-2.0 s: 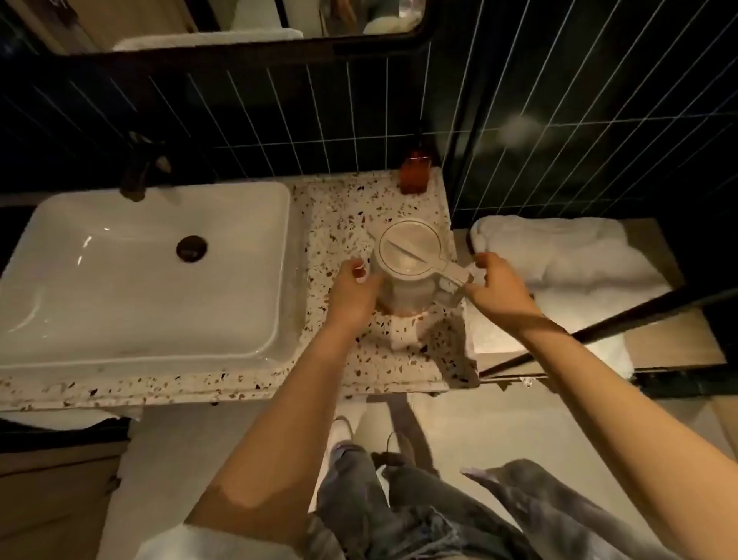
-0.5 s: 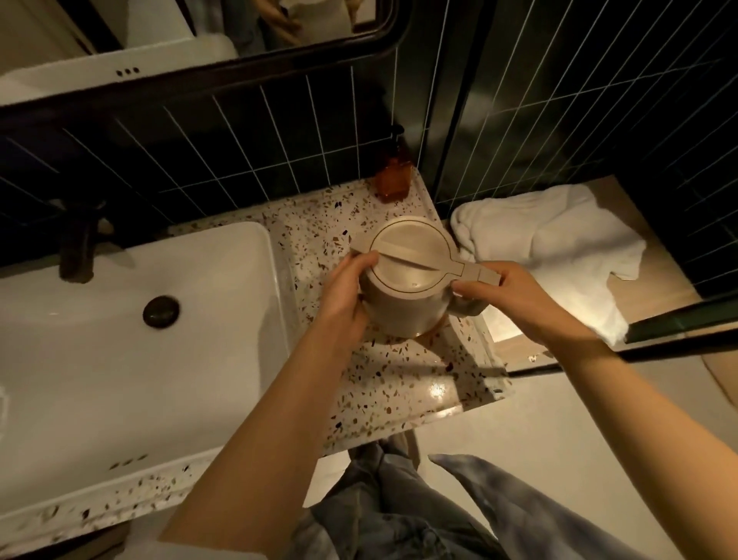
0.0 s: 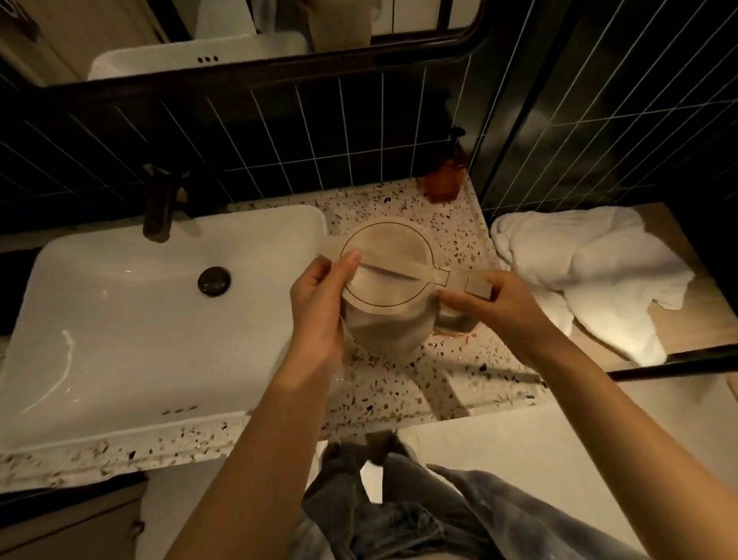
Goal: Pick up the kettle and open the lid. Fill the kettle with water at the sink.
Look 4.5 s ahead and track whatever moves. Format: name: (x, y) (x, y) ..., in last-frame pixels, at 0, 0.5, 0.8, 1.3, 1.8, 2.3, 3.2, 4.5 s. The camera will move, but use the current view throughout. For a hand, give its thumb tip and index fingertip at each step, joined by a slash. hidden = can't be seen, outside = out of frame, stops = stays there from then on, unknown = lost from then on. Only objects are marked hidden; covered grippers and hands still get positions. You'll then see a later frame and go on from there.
beige electric kettle with hinged lid: (391, 285) (298, 341) (289, 355) (285, 354) (290, 354) (280, 349) (301, 352) (168, 272)
left hand: (359, 253)/(354, 255) (280, 307)/(281, 288) (274, 322)/(276, 301) (271, 321)/(272, 305) (273, 321)/(270, 288) (319, 365)/(333, 309) (275, 316)/(288, 303) (133, 234)/(157, 241)
right hand: (437, 297)/(448, 303) (363, 358)/(372, 383) (348, 379)/(356, 411) (356, 384)/(346, 406) (357, 378)/(365, 400) (370, 367)/(373, 389) (359, 363)/(372, 388) (208, 239)/(206, 251)

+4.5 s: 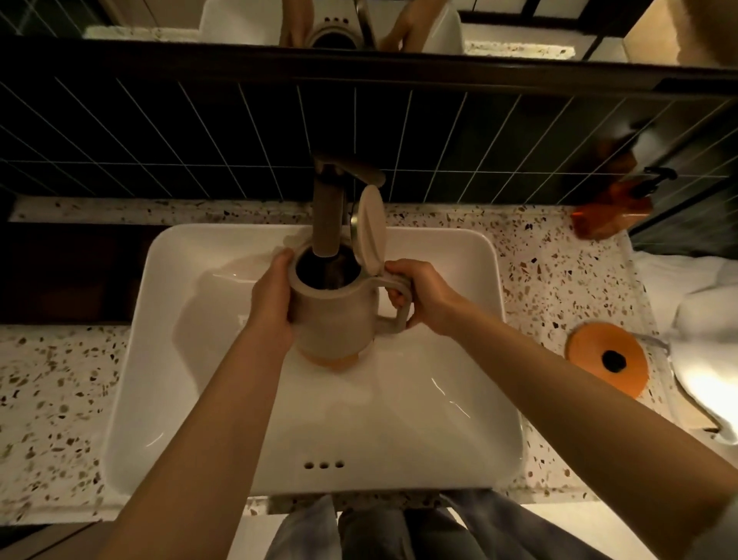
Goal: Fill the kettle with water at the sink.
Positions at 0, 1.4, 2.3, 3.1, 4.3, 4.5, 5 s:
left hand: (295, 248)/(312, 256) (375, 201)/(378, 155) (304, 247)/(280, 227) (293, 257)/(304, 265) (293, 249)/(307, 266) (293, 248)/(305, 267) (290, 249)/(301, 264)

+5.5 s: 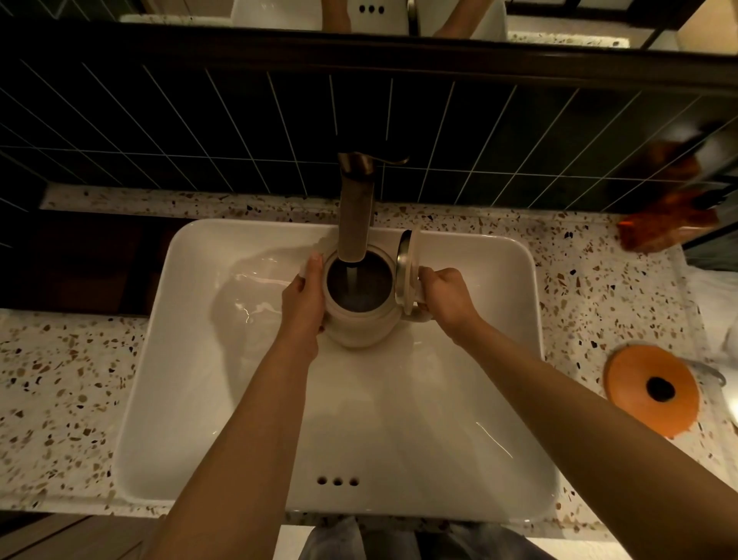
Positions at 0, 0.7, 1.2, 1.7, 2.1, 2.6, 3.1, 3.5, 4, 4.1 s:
beige electric kettle with hinged lid: (360, 297) (359, 297) (358, 297) (359, 299) (360, 298) (362, 299) (362, 297) (362, 298) (373, 320) (383, 333)
left hand: (314, 251)/(325, 264) (314, 251)/(325, 264) (315, 251)/(324, 265) (320, 253)/(328, 262) (349, 187)/(352, 144) (373, 195)/(396, 155) (324, 210)/(322, 175) (327, 263)/(335, 261) (348, 299)/(347, 284) (356, 313)/(354, 295)
right hand: (421, 269)/(414, 291) (422, 272)/(421, 294) (422, 273)/(417, 293) (421, 274)/(417, 294) (422, 272)/(416, 293) (423, 270)/(417, 291) (423, 268)/(419, 289) (424, 272)/(421, 293) (432, 294)/(428, 323) (444, 302)/(444, 339)

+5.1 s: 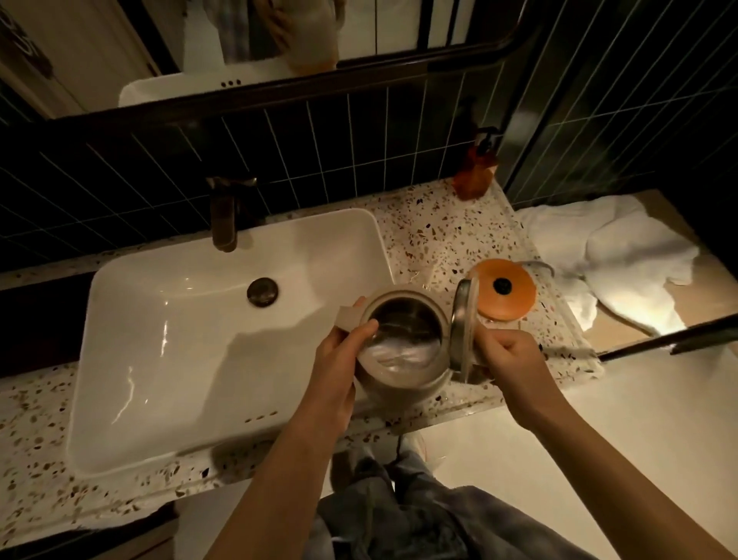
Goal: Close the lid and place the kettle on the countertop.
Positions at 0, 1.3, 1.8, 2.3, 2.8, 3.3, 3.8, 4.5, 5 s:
beige electric kettle with hinged lid: (404, 346) (425, 344) (416, 342) (411, 341) (397, 336) (469, 303) (542, 257) stops
left hand: (374, 326)/(373, 310) (424, 321)/(423, 267) (399, 323)/(395, 277) (388, 330)/(361, 287) (366, 319)/(367, 300) (448, 291)/(422, 265) (529, 247)/(498, 240) (539, 250)/(500, 248) (537, 252)/(496, 250)
right hand: (458, 323)/(478, 370) (480, 321)/(479, 363) (478, 322)/(484, 369) (483, 325)/(479, 363) (483, 335)/(462, 353) (538, 291)/(540, 324) (596, 258)/(602, 237) (589, 244)/(597, 244) (586, 251)/(589, 242)

